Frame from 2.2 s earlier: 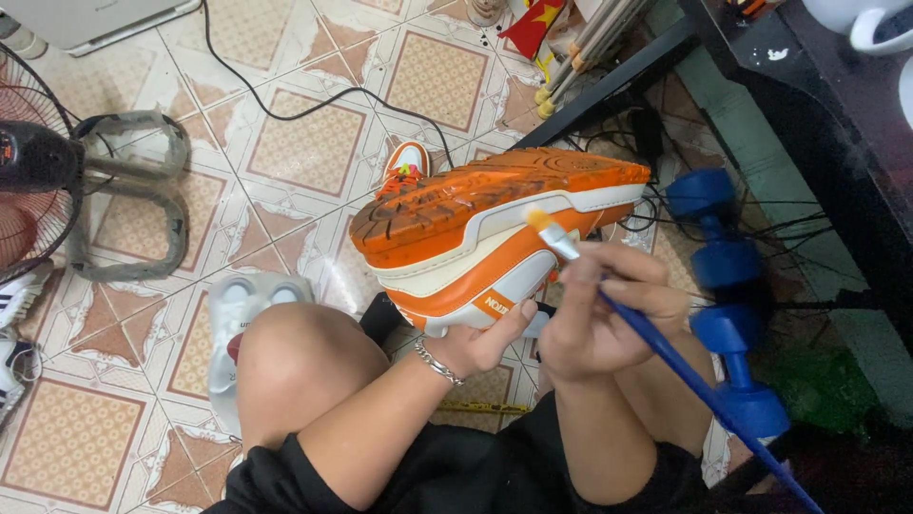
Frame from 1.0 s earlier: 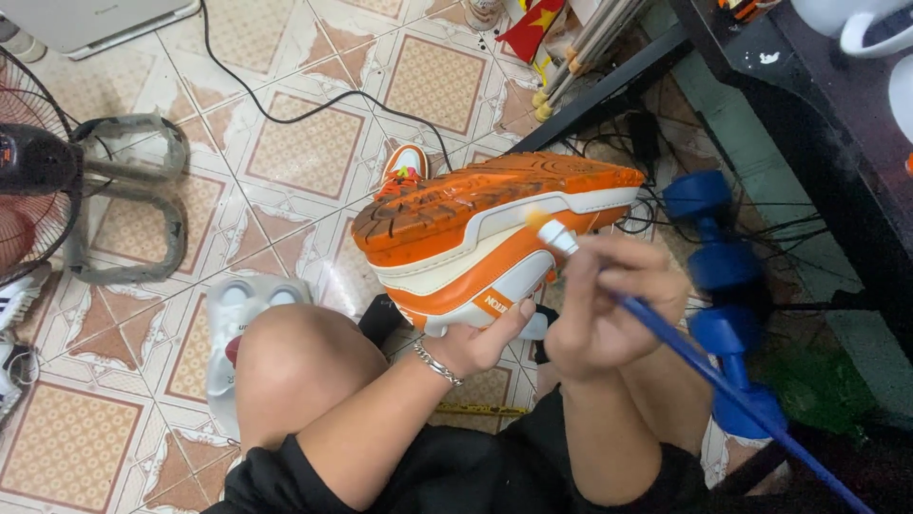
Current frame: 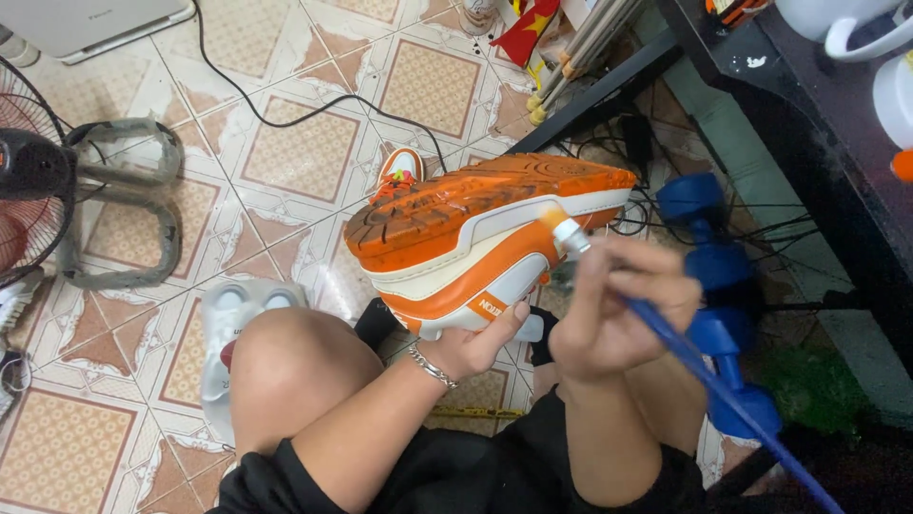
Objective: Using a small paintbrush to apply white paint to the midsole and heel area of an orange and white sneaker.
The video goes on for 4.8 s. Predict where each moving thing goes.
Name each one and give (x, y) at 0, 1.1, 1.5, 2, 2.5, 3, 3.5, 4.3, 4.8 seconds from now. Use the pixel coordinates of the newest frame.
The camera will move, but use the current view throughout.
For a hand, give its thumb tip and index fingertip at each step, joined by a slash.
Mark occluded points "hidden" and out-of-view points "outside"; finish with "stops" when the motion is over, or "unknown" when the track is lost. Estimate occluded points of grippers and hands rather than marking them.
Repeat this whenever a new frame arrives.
blue-handled paintbrush: (690, 358) (695, 346) (687, 352) (702, 320) (691, 339) (686, 351) (683, 370) (702, 371) (707, 376)
left hand: (535, 315)/(527, 276) (541, 318)/(534, 284) (535, 316)/(527, 274) (538, 305)/(533, 280) (539, 305)/(536, 297) (530, 310)/(535, 289) (531, 315)/(530, 284) (527, 318)/(519, 269) (530, 319)/(519, 269)
right hand: (589, 244)/(616, 285) (558, 245)/(593, 286) (541, 262)/(582, 302) (577, 243)/(614, 283) (569, 260)/(612, 298) (557, 264)/(600, 302) (574, 254)/(604, 294) (608, 244)/(629, 283) (618, 247)/(634, 285)

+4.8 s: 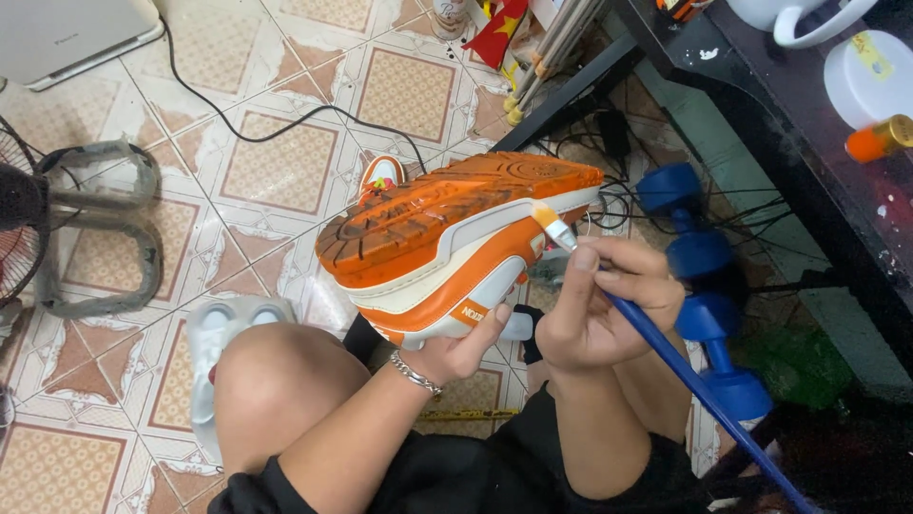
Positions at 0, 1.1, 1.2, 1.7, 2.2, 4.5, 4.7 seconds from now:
orange and white sneaker: (455, 240) (445, 243) (445, 241) (437, 231) (448, 217) hidden (421, 210)
blue-handled paintbrush: (676, 363) (699, 360) (710, 358) (797, 367) outside outside outside
left hand: (510, 319)/(497, 269) (499, 319)/(492, 274) (499, 318)/(495, 273) (459, 303)/(453, 268) (416, 271)/(418, 242) unknown
right hand: (585, 242)/(603, 278) (604, 232)/(619, 273) (614, 230)/(626, 269) (736, 257)/(742, 296) outside outside (907, 293)/(895, 330)

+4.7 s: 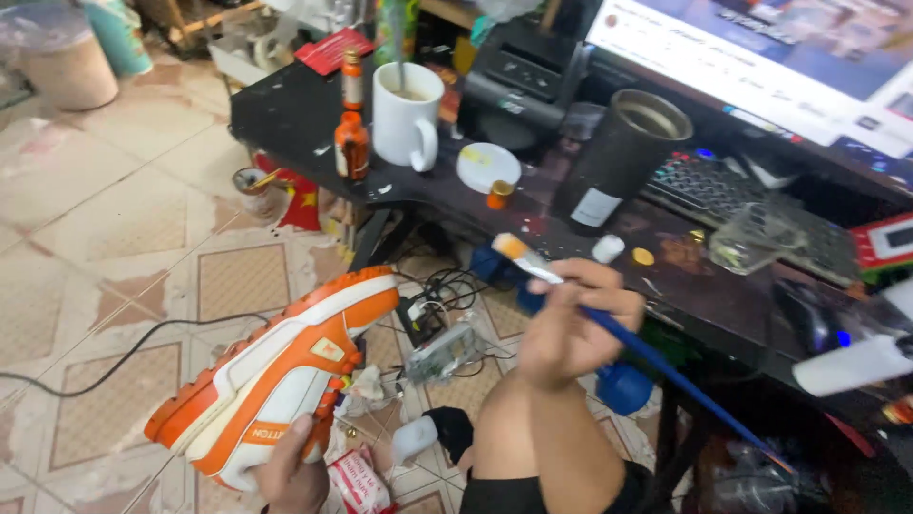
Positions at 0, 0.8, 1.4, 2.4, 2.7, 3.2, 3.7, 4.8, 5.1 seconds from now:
orange and white sneaker: (274, 380) (298, 391) (299, 396) (281, 401) (294, 398) (301, 399) (287, 403) (283, 405) (267, 405)
blue-handled paintbrush: (636, 346) (487, 381) (476, 398) (470, 404) (468, 403) (473, 397) (489, 381) (500, 377) (510, 362)
left hand: outside/(277, 458) (354, 445)/(355, 424) (382, 438)/(339, 402) (367, 433)/(326, 384) (382, 442)/(342, 402) (386, 445)/(351, 407) (372, 443)/(335, 402) (372, 462)/(321, 415) (352, 454)/(298, 401)
right hand: (568, 278)/(587, 301) (392, 343)/(427, 354) (381, 354)/(417, 362) (386, 354)/(417, 368) (376, 352)/(407, 367) (394, 340)/(422, 357) (409, 315)/(433, 335) (414, 309)/(438, 328) (424, 307)/(445, 322)

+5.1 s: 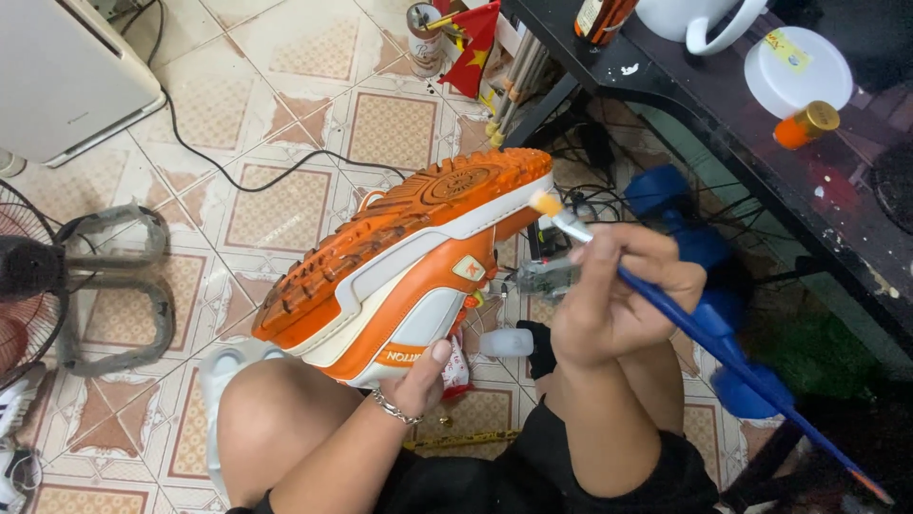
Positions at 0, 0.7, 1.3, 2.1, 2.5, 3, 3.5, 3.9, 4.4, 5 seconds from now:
orange and white sneaker: (402, 266) (403, 268) (406, 265) (403, 269) (401, 264) (399, 257) (402, 256) (419, 254) (424, 258) (427, 271)
blue-handled paintbrush: (699, 336) (715, 306) (705, 354) (734, 326) (733, 312) (737, 297) (765, 325) outside outside outside
left hand: (471, 348)/(432, 274) (463, 355)/(425, 280) (472, 346)/(432, 269) (445, 344)/(419, 274) (414, 351)/(396, 288) (407, 350)/(398, 281) (405, 336)/(403, 282) (416, 290)/(431, 280) (416, 279)/(429, 278) (451, 308)/(457, 305)
right hand: (609, 228)/(627, 255) (624, 212)/(648, 238) (599, 229)/(621, 264) (637, 220)/(657, 252) (640, 221)/(659, 247) (622, 225)/(654, 238) (651, 224)/(681, 243) (872, 291)/outside outside outside

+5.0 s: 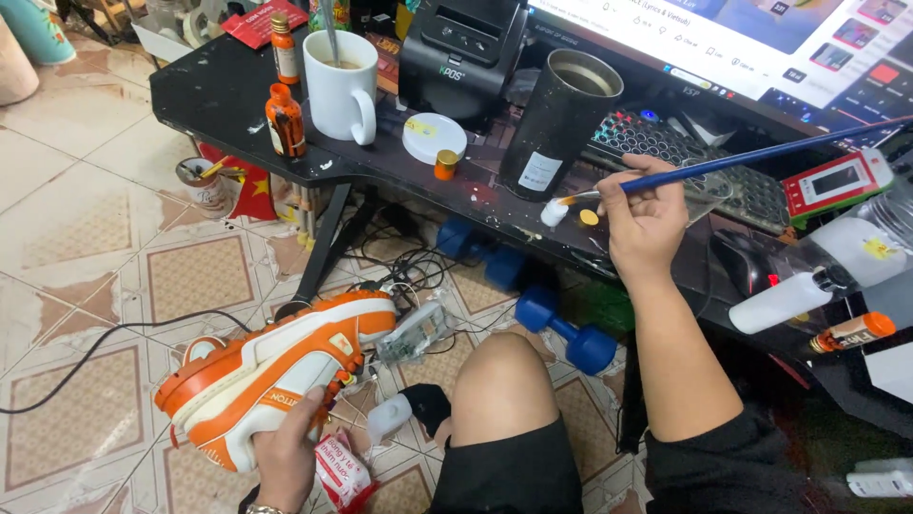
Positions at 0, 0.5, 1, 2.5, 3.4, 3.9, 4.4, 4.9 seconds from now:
orange and white sneaker: (272, 374) (269, 374) (275, 377) (315, 362) (309, 356) (304, 358) (299, 361) (309, 359)
blue-handled paintbrush: (728, 161) (730, 157) (719, 165) hidden (405, 366) (401, 379) (405, 374) (404, 385)
left hand: (310, 396)/(319, 390) (316, 397)/(325, 407) (324, 398)/(337, 401) (373, 376)/(371, 361) (370, 387)/(368, 359) (365, 392)/(369, 370) (364, 387)/(370, 367) (370, 392)/(384, 376)

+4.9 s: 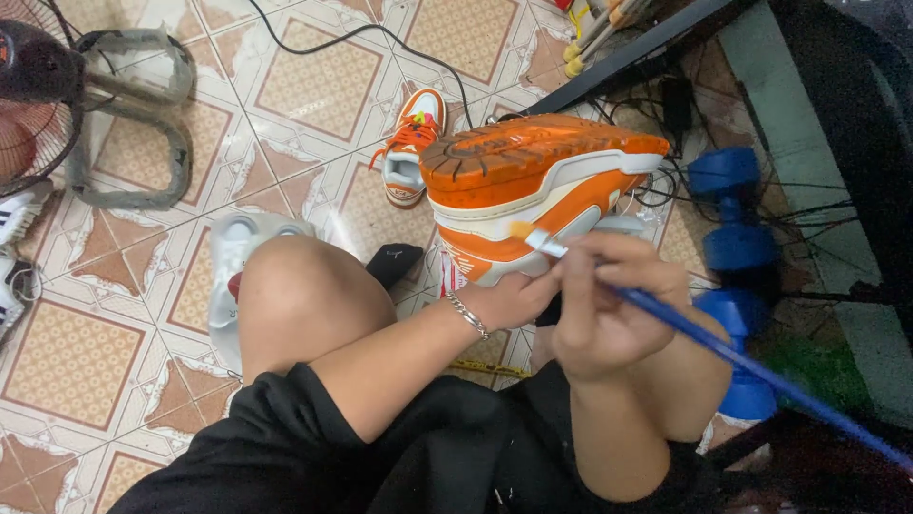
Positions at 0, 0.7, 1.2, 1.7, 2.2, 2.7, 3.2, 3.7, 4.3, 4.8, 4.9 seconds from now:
orange and white sneaker: (528, 188) (533, 191) (532, 192) (537, 194) (532, 194) (531, 196) (532, 201) (527, 203) (535, 206) (523, 194) (525, 196)
blue-handled paintbrush: (706, 340) (745, 312) (753, 313) (759, 311) (755, 339) (788, 337) (766, 357) (786, 374) (816, 367) (762, 308) (742, 287)
left hand: (560, 268)/(575, 262) (565, 278)/(582, 254) (549, 260)/(573, 238) (561, 276)/(584, 244) (563, 276)/(573, 248) (561, 281)/(560, 276) (564, 283)/(564, 282) (555, 287)/(566, 255) (557, 278)/(565, 247) (542, 249)/(542, 233) (545, 252)/(545, 236)
right hand: (575, 234)/(607, 280) (630, 218)/(659, 263) (643, 221)/(671, 261) (643, 221)/(669, 264) (635, 226)/(666, 273) (675, 219)/(693, 268) (646, 229)/(672, 275) (664, 221)/(678, 267) (714, 214)/(722, 257) (656, 202)/(672, 233) (626, 196)/(644, 221)

